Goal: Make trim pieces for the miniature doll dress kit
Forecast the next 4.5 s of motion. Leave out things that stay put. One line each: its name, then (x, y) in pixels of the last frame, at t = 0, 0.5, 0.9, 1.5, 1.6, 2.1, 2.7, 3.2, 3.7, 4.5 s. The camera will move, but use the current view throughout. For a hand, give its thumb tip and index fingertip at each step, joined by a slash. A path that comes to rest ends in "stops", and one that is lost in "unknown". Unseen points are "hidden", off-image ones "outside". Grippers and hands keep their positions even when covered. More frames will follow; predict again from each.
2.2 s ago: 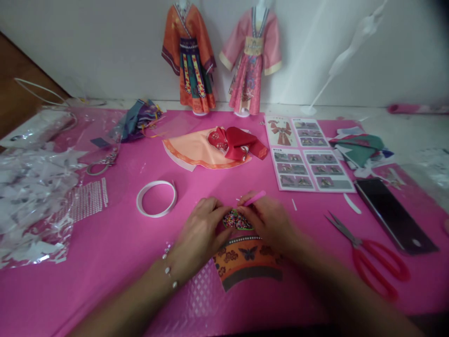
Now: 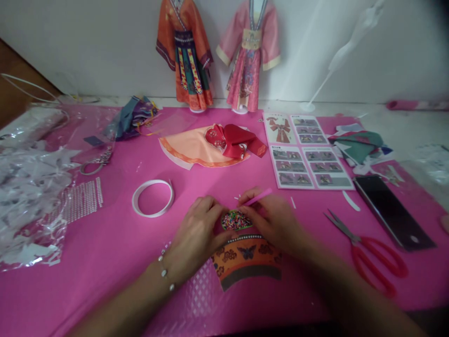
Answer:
pink pen-shaped pickup tool: (255, 199) (250, 202) (248, 203) (252, 198) (255, 196) (274, 185) (272, 203) (304, 205) stops
left hand: (235, 232)/(230, 214) (234, 231)/(232, 213) (234, 231)/(231, 213) (234, 230)/(232, 214) (233, 230)/(232, 214) (228, 223)/(230, 210) (229, 224)/(230, 210) (227, 225)/(230, 209) (232, 227)/(234, 213) (228, 223)/(231, 208)
right hand: (242, 206)/(239, 204) (238, 209)/(236, 209) (237, 210)/(236, 211) (240, 206)/(239, 206) (242, 204)/(241, 204) (259, 192)/(257, 187) (260, 202)/(254, 202) (292, 208)/(286, 207) (297, 201)/(290, 200) (296, 203)/(289, 204)

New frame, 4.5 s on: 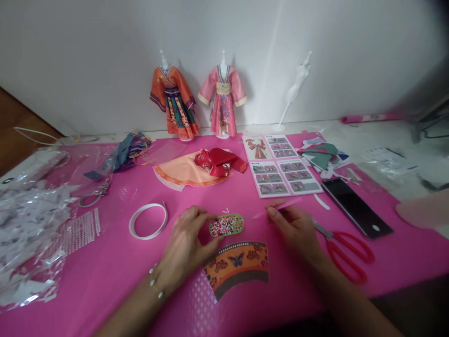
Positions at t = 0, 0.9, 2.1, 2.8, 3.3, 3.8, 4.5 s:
green oval tray of colorful beads: (227, 225) (229, 232) (241, 237) (240, 242) (239, 243) stops
pink pen-shaped pickup tool: (277, 208) (260, 217) (250, 224) stops
left hand: (218, 235)/(219, 221) (218, 241)/(219, 223) (207, 227)/(211, 212) (207, 229)/(212, 215) (219, 236)/(224, 223) (234, 259)/(232, 233) (235, 259)/(231, 234)
right hand: (269, 209)/(266, 211) (262, 234)/(255, 217) (244, 252)/(244, 228) (242, 256)/(242, 231) (244, 257)/(242, 232) (245, 259)/(245, 229) (247, 278)/(237, 241)

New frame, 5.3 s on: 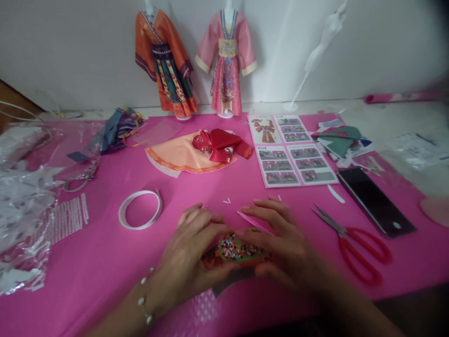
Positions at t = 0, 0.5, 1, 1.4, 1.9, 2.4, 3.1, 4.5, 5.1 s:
green oval tray of colorful beads: (241, 246) (241, 246) (240, 248) (241, 250) (242, 249) (244, 247) (228, 225) (209, 207) (212, 207)
pink pen-shaped pickup tool: (257, 224) (257, 224) (257, 224) (257, 224) (257, 224) (257, 224) (257, 224) (257, 224) (265, 218)
red-handled scissors: (351, 240) (351, 240) (351, 240) (351, 240) (351, 240) (351, 240) (351, 240) (373, 251) (303, 246)
left hand: (238, 260)/(233, 234) (239, 262)/(234, 235) (240, 262)/(235, 235) (243, 265)/(240, 239) (240, 265)/(236, 237) (242, 263)/(237, 236) (222, 235)/(219, 216) (204, 215)/(203, 199) (209, 222)/(211, 225)
right hand: (253, 277)/(238, 239) (259, 272)/(244, 241) (263, 250)/(246, 244) (256, 242)/(254, 246) (268, 244)/(254, 243) (271, 236)/(266, 237) (328, 230)/(320, 217) (365, 258)/(356, 234) (305, 249)/(293, 234)

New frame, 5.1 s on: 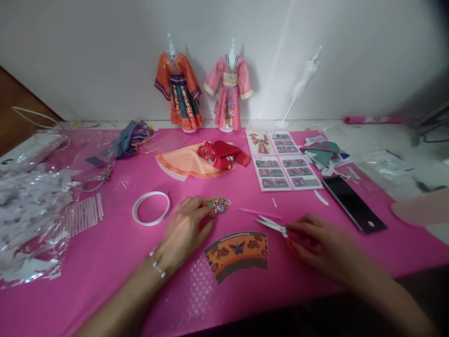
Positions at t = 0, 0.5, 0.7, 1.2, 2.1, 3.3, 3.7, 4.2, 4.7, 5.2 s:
pink pen-shaped pickup tool: (261, 213) (261, 195) (261, 195) (254, 205) (257, 211) hidden hidden hidden hidden hidden
red-handled scissors: (293, 237) (283, 235) (275, 231) (266, 212) (277, 214) (245, 221) stops
left hand: (213, 217)/(215, 220) (216, 222)/(219, 227) (212, 217)/(215, 220) (208, 216)/(207, 204) (213, 219)/(211, 211) stops
right hand: (295, 241)/(285, 229) (286, 244)/(272, 229) (279, 238)/(265, 226) (267, 220)/(252, 210) (277, 224)/(264, 211) (246, 223)/(240, 219) (251, 221)/(246, 220) stops

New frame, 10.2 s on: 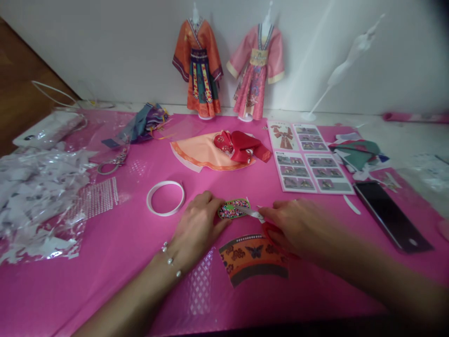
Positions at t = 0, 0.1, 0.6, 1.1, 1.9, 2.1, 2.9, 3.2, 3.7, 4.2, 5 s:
red-handled scissors: (269, 226) (269, 226) (269, 225) (275, 225) (319, 267) (317, 269) (306, 265) (305, 265) (305, 264) (304, 264) (321, 257)
left hand: (229, 218)/(226, 209) (229, 218)/(226, 209) (228, 218)/(227, 208) (226, 216)/(226, 206) (263, 283)/(294, 267) (262, 286)/(288, 260) (260, 275)/(278, 260) (260, 276)/(277, 260) (260, 276)/(280, 260) (261, 277)/(281, 259) (262, 278)/(276, 263)
right hand: (270, 223)/(267, 223) (271, 223)/(268, 223) (270, 223)/(267, 223) (276, 226)/(270, 221) (324, 275)/(306, 259) (320, 278)/(302, 260) (311, 269)/(294, 254) (310, 268)/(294, 253) (308, 267)/(292, 252) (309, 267)/(293, 253) (323, 263)/(306, 239)

